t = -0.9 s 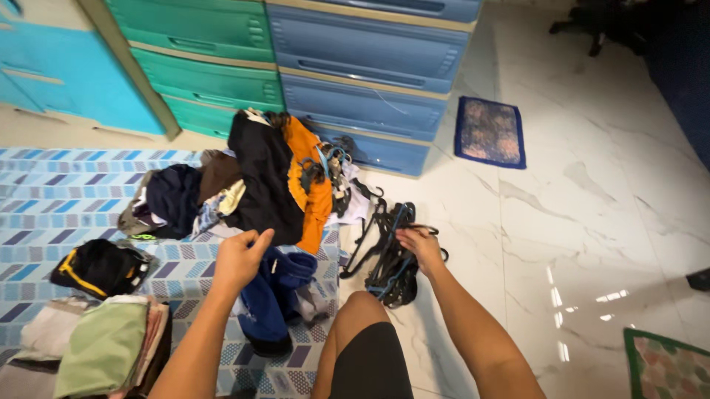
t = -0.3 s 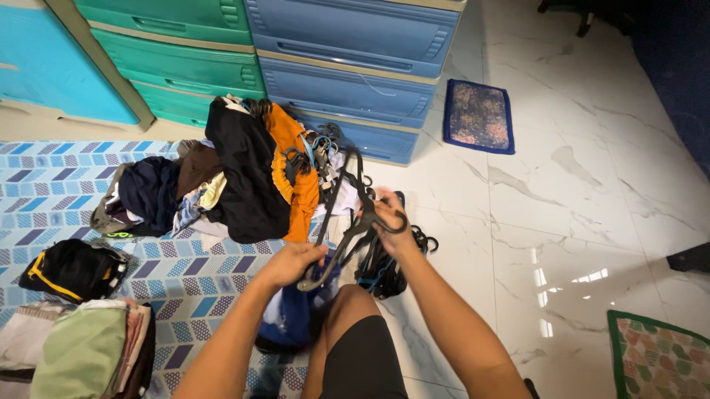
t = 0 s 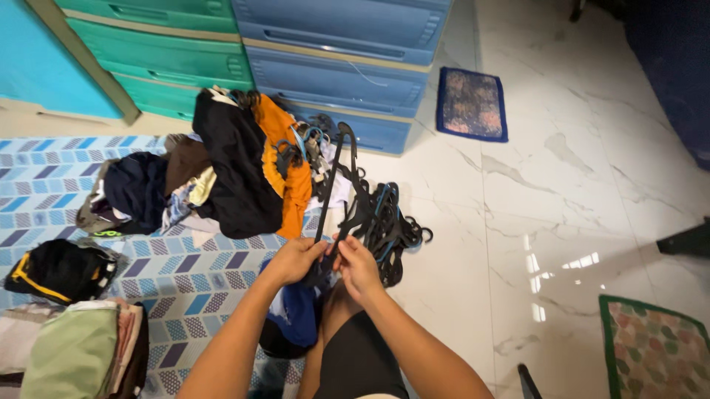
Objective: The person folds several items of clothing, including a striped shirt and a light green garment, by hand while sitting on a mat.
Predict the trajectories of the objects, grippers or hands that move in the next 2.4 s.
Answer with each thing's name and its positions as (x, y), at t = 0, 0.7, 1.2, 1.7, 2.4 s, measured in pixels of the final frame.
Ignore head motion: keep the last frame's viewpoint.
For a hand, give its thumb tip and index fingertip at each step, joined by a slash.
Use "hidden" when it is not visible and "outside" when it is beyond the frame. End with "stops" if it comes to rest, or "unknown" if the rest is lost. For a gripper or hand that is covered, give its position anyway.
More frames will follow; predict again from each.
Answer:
black plastic hanger: (347, 203) (390, 234) (385, 232) (385, 232) hidden
black plastic hanger: (351, 221) (351, 221) (347, 218) (347, 216) (359, 208)
left hand: (326, 242)/(322, 258) (270, 244)/(268, 238) (266, 249)/(266, 243) stops
right hand: (343, 245)/(336, 241) (380, 248)/(381, 257) (331, 244)/(330, 249) (345, 239)/(343, 239) (358, 232)/(359, 229)

